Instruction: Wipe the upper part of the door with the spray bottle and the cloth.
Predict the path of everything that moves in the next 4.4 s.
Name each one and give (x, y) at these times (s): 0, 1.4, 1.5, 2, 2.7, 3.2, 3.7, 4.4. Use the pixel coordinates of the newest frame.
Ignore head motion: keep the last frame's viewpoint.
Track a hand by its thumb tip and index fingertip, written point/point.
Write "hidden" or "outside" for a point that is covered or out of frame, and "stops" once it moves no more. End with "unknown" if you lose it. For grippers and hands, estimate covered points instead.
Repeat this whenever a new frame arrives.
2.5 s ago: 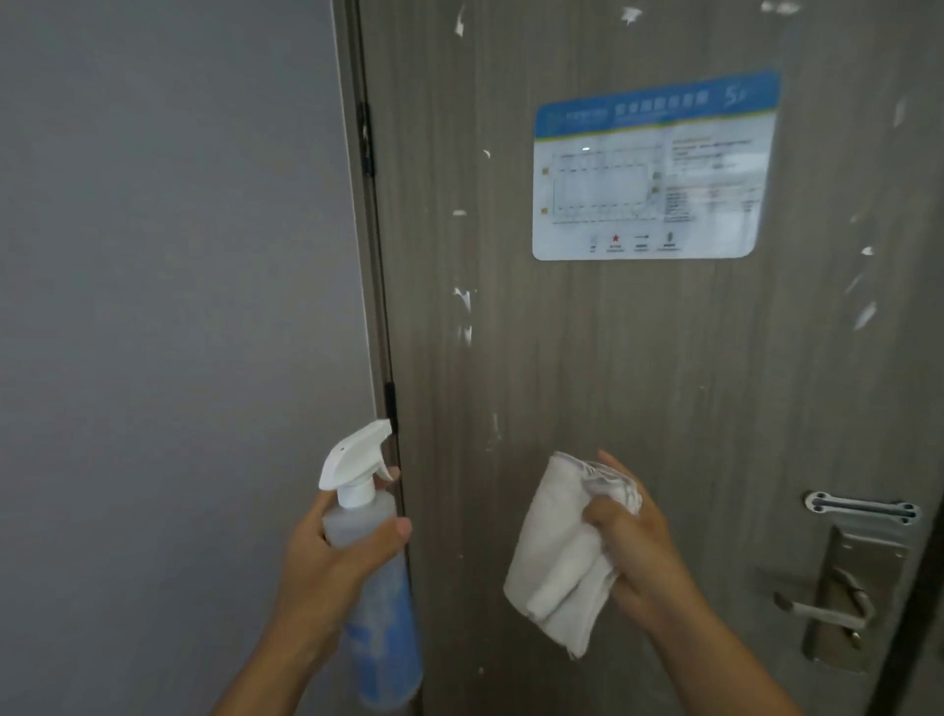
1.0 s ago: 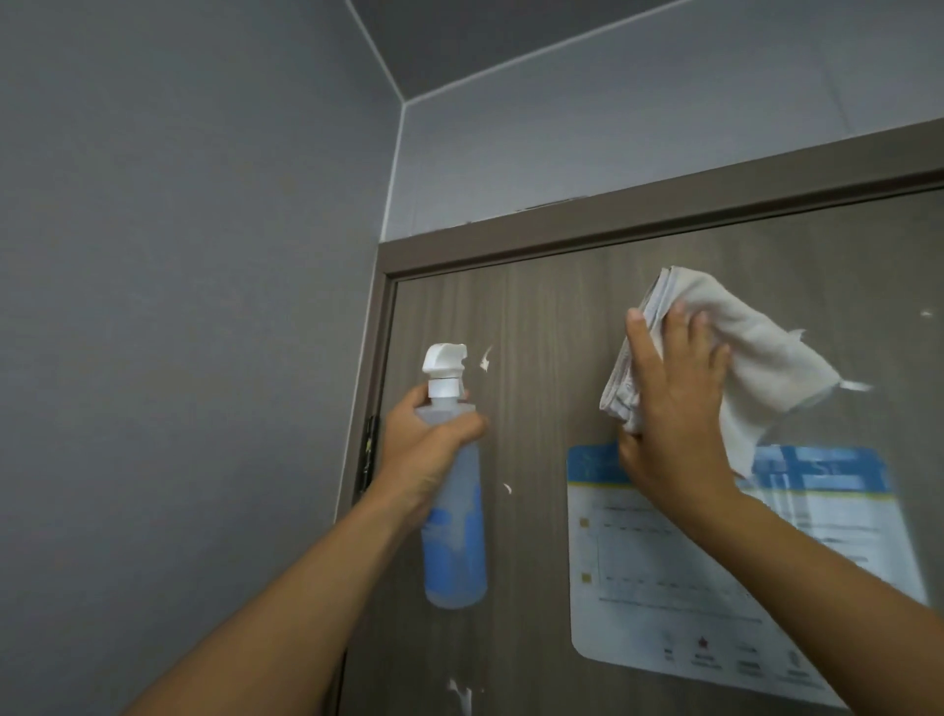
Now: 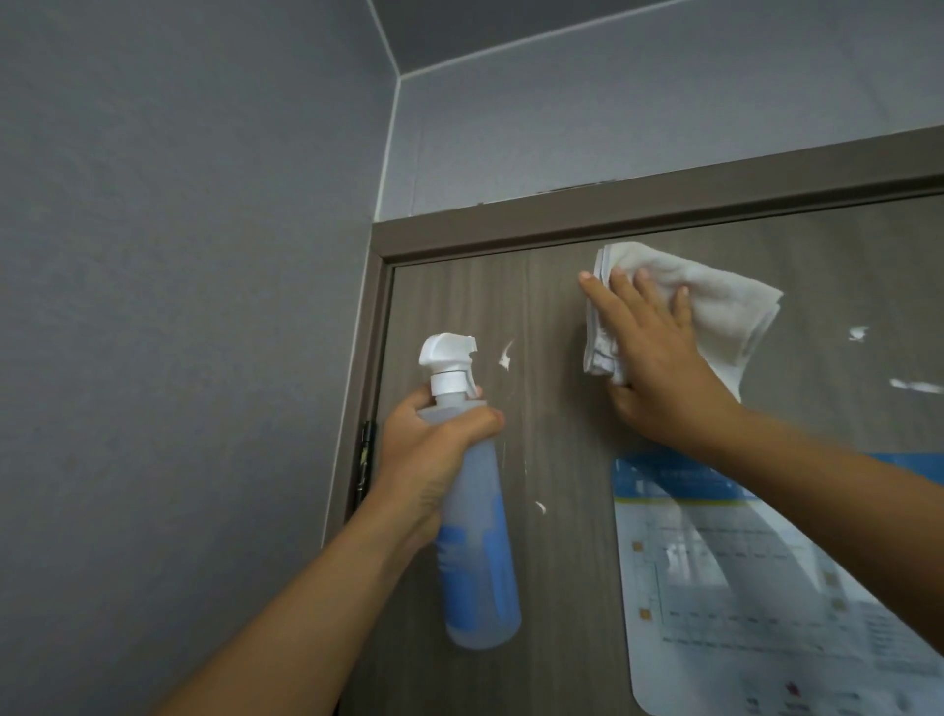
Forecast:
spray bottle with white trigger and blue label: (466, 495) (396, 533) (398, 529) (388, 523) (407, 516) (424, 530) (406, 509) (408, 514)
folded white cloth: (679, 320) (549, 338) (539, 326) (575, 319) (562, 309) (583, 350) (504, 391) (541, 341)
left hand: (497, 418)/(484, 394) (438, 493)/(425, 439) (442, 482)/(423, 435) (424, 461)/(415, 426) (444, 457)/(434, 421) (465, 470)/(450, 433) (442, 452)/(430, 416) (464, 450)/(431, 421)
right hand: (613, 371)/(587, 273) (503, 363)/(486, 309) (474, 347)/(475, 289) (510, 334)/(513, 275) (496, 320)/(506, 268) (546, 385)/(521, 329) (471, 461)/(440, 398) (478, 381)/(475, 312)

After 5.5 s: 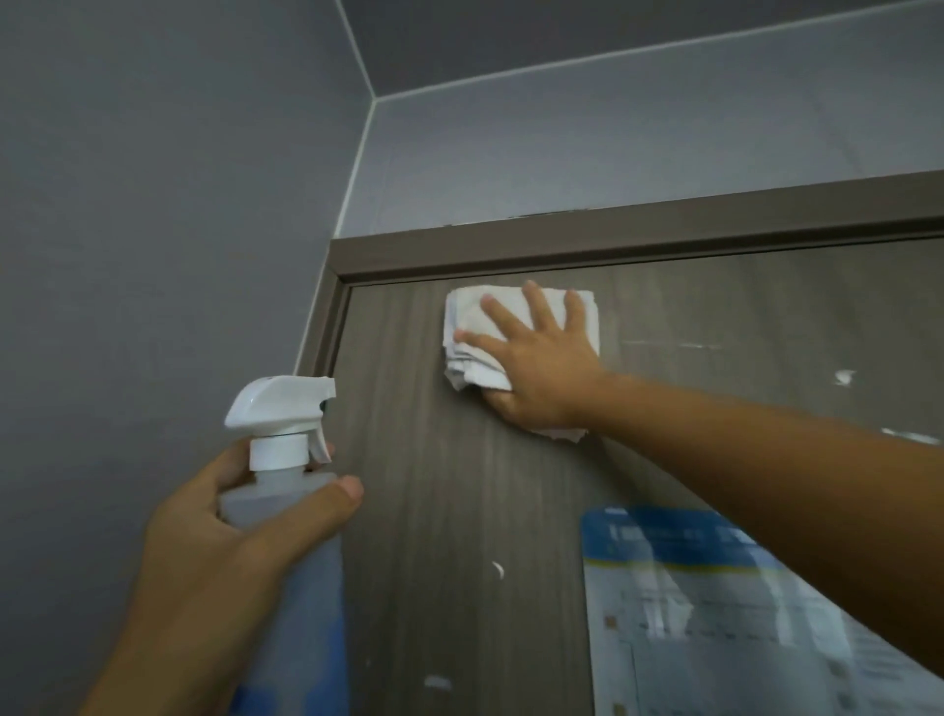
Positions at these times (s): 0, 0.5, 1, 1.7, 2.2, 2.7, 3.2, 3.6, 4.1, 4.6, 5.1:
spray bottle with white trigger and blue label: (286, 583) (291, 576) (297, 568) (548, 524) (730, 539) (740, 555) (729, 537) (720, 568) (657, 582) (628, 616) (619, 611)
folded white cloth: (522, 356) (475, 402) (506, 336) (753, 248) outside outside (926, 245) (902, 234) (717, 334) (730, 311) (735, 328)
right hand: (473, 384)/(457, 325) (437, 465)/(410, 386) (442, 370)/(452, 308) (683, 280)/(677, 209) (886, 264)/(873, 209) (888, 271)/(879, 212) (836, 303)/(832, 230) (818, 258)/(807, 196) (649, 362)/(636, 303) (666, 327)/(661, 274) (678, 352)/(657, 302)

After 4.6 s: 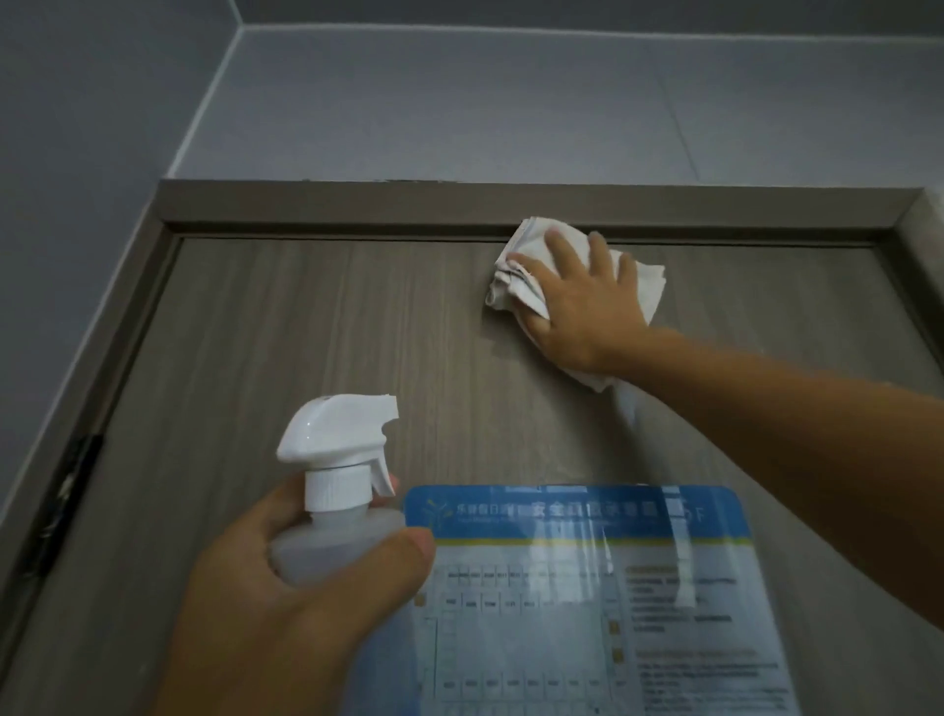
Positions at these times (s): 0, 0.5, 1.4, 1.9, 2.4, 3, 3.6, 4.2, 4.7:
spray bottle with white trigger and blue label: (347, 598) (334, 594) (410, 583) (478, 606) (397, 572) (370, 541) (384, 544) (465, 539) (393, 552)
folded white cloth: (574, 295) (574, 311) (545, 373) (549, 372) (542, 342) (556, 324) (551, 326) (524, 327) (525, 332)
left hand: (420, 583)/(406, 474) (428, 589)/(396, 476) (507, 541)/(463, 500) (560, 579)/(487, 472) (472, 484)/(435, 452) (468, 448)/(416, 408) (472, 468)/(422, 406) (546, 461)/(496, 418) (473, 480)/(430, 424)
right hand: (515, 307)/(517, 254) (520, 332)/(510, 281) (531, 429)/(491, 379) (529, 427)/(492, 379) (480, 379)/(477, 327) (490, 324)/(499, 274) (497, 347)/(495, 291) (468, 338)/(478, 286) (476, 352)/(482, 293)

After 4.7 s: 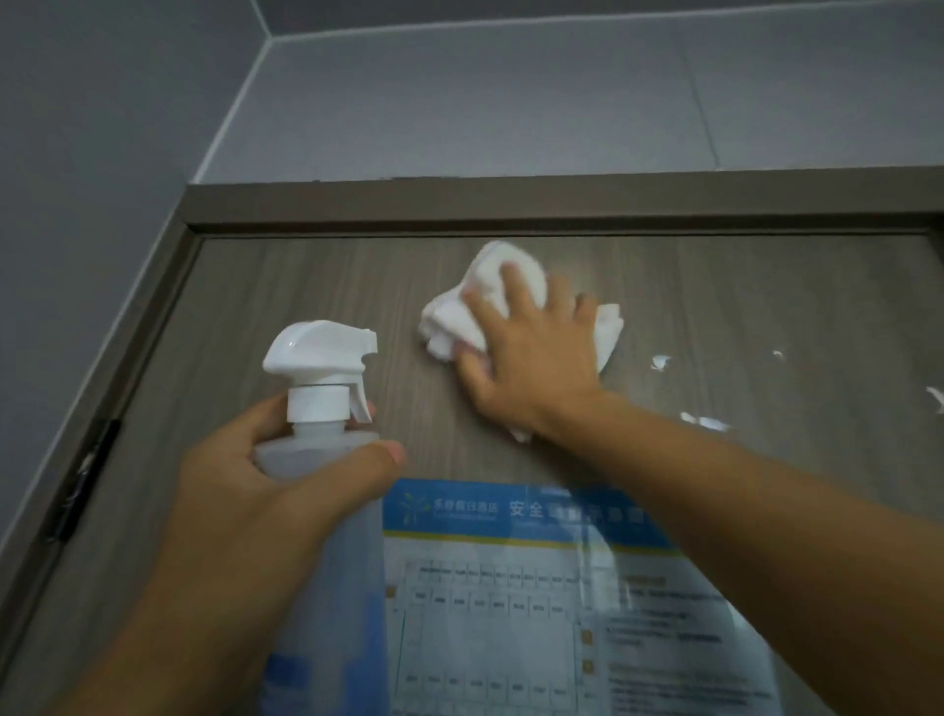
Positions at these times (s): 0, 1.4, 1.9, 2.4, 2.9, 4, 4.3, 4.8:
spray bottle with white trigger and blue label: (323, 539) (714, 554) (801, 641) (896, 583) (786, 524) (571, 544) (560, 563) (550, 595)
folded white cloth: (518, 328) (901, 258) outside outside outside (680, 336) (734, 319) (743, 346)
left hand: (409, 472)/(379, 415) (783, 482)/(742, 457) (904, 580)/(827, 537) outside/(905, 437) (834, 419)/(795, 406) (643, 473)/(604, 442) (654, 512)/(599, 453) (618, 506)/(583, 487)
right hand: (465, 348)/(476, 287) (825, 272)/(817, 202) (926, 273)/(908, 195) outside (915, 254)/(887, 194) (628, 360)/(617, 305) (680, 315)/(674, 269) (693, 358)/(664, 305)

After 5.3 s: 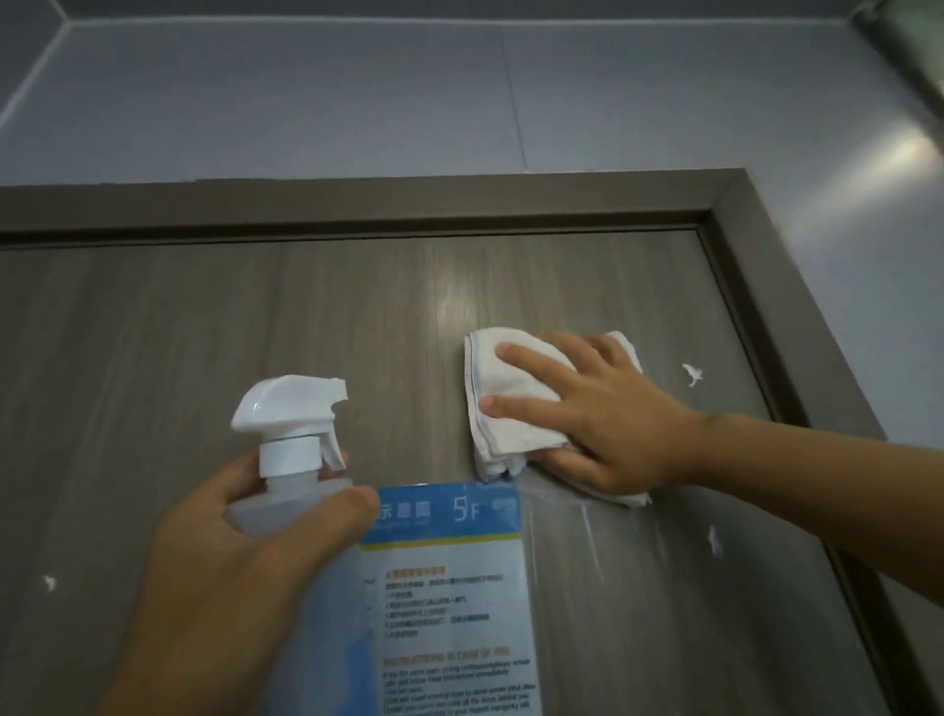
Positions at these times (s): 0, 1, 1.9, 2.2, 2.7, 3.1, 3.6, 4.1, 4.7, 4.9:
spray bottle with white trigger and blue label: (307, 576) (422, 534) (454, 534) (460, 516) (521, 552) (674, 564) (714, 548) (739, 577) outside outside
folded white cloth: (552, 410) (554, 313) (561, 416) (570, 312) (581, 328) (726, 188) (765, 192) (769, 226) (741, 281) (737, 306)
left hand: (375, 503)/(357, 473) (482, 430)/(450, 420) (513, 421)/(484, 410) (523, 401)/(486, 399) (590, 440)/(552, 418) (729, 478)/(696, 462) (759, 451)/(725, 435) (794, 481)/(758, 471) (753, 691)/(724, 653) (778, 708)/(748, 683)
right hand: (536, 445)/(488, 395) (501, 328)/(505, 285) (539, 445)/(498, 393) (528, 326)/(530, 284) (537, 338)/(524, 292) (678, 207)/(659, 150) (714, 209)/(689, 157) (723, 240)/(695, 193) (698, 296)/(669, 243) (689, 321)/(664, 267)

